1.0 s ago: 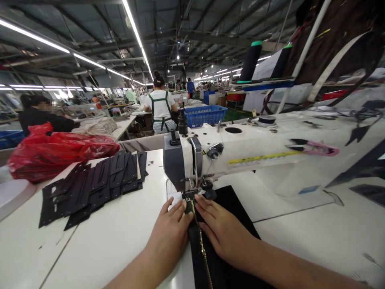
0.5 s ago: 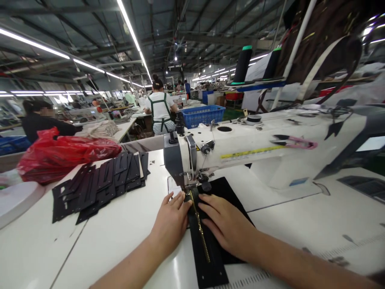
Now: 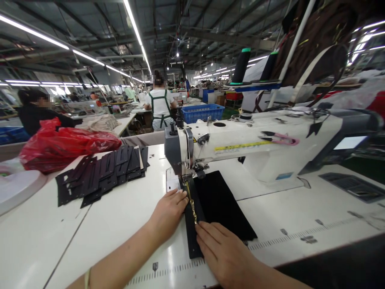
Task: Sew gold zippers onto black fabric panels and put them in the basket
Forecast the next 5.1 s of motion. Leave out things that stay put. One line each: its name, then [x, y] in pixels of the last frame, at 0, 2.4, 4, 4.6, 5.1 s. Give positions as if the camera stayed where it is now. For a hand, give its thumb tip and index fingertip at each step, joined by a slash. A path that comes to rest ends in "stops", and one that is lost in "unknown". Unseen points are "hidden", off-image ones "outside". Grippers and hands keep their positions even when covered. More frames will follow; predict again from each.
black fabric panel with gold zipper: [214, 210] [214, 204] [209, 192] [205, 190] [205, 188]
left hand: [182, 204]/[190, 201] [185, 215]/[193, 207] [182, 196]/[188, 194] stops

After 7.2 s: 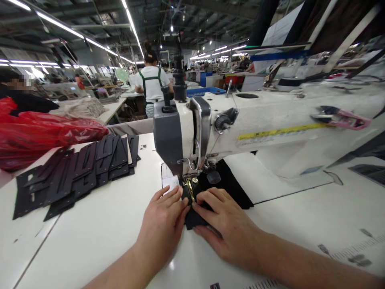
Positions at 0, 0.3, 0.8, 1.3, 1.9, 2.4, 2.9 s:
black fabric panel with gold zipper: [215, 193] [213, 191] [215, 187] [212, 181] [209, 180] [203, 180] [204, 178]
left hand: [187, 206]/[194, 202] [186, 204]/[193, 203] [185, 195]/[192, 195] [181, 200]/[190, 194] [182, 202]/[190, 201] [183, 194]/[191, 194] [183, 191]/[187, 194]
right hand: [198, 225]/[192, 211] [198, 223]/[191, 210] [196, 211]/[189, 201] [197, 205]/[188, 193] [200, 197]/[190, 191] [198, 189]/[191, 193] [198, 188]/[191, 191]

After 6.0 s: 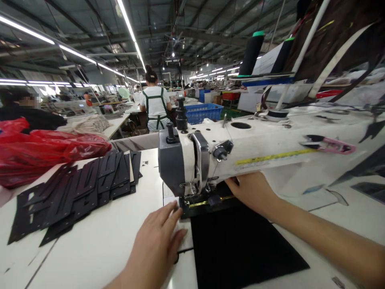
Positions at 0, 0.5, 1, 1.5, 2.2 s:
black fabric panel with gold zipper: [238, 237] [228, 246] [227, 240] [226, 236] [227, 233]
left hand: [185, 229]/[189, 217] [183, 217]/[191, 215] [184, 212]/[189, 213] stops
right hand: [218, 189]/[219, 191] [202, 214]/[192, 211] [202, 210]/[191, 211] [203, 208]/[192, 208] [198, 208]/[188, 207]

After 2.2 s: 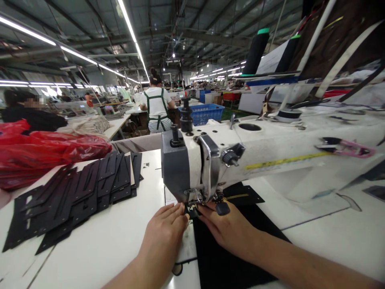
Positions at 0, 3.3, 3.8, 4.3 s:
right hand: [202, 213]/[192, 213] outside unknown

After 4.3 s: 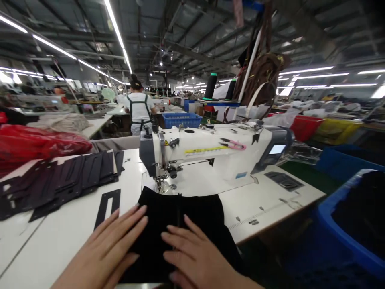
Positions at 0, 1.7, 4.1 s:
black fabric panel with gold zipper: [180, 233] [187, 234] [189, 222]
black slotted zipper facing strip: [107, 214] [107, 214] [133, 226]
left hand: [136, 245]/[157, 225] [147, 229]/[159, 219] [113, 269]/[137, 247]

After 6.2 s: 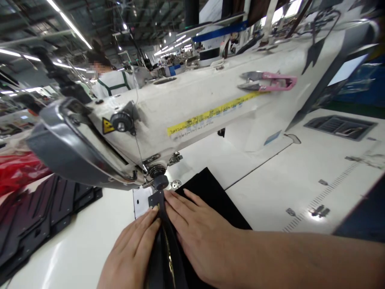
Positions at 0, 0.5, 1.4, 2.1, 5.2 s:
black fabric panel with gold zipper: [199, 229] [200, 244] [193, 217] [193, 215] [198, 203]
black slotted zipper facing strip: [165, 245] [165, 254] [167, 234] [169, 232] [168, 225]
left hand: [150, 248]/[163, 223] [148, 247]/[161, 229] [149, 220]/[162, 208] [154, 223]/[165, 209] [153, 221]/[162, 208]
right hand: [176, 241]/[159, 209] [181, 242]/[154, 220] [183, 218]/[158, 202] [183, 216]/[155, 201] [181, 254]/[167, 249]

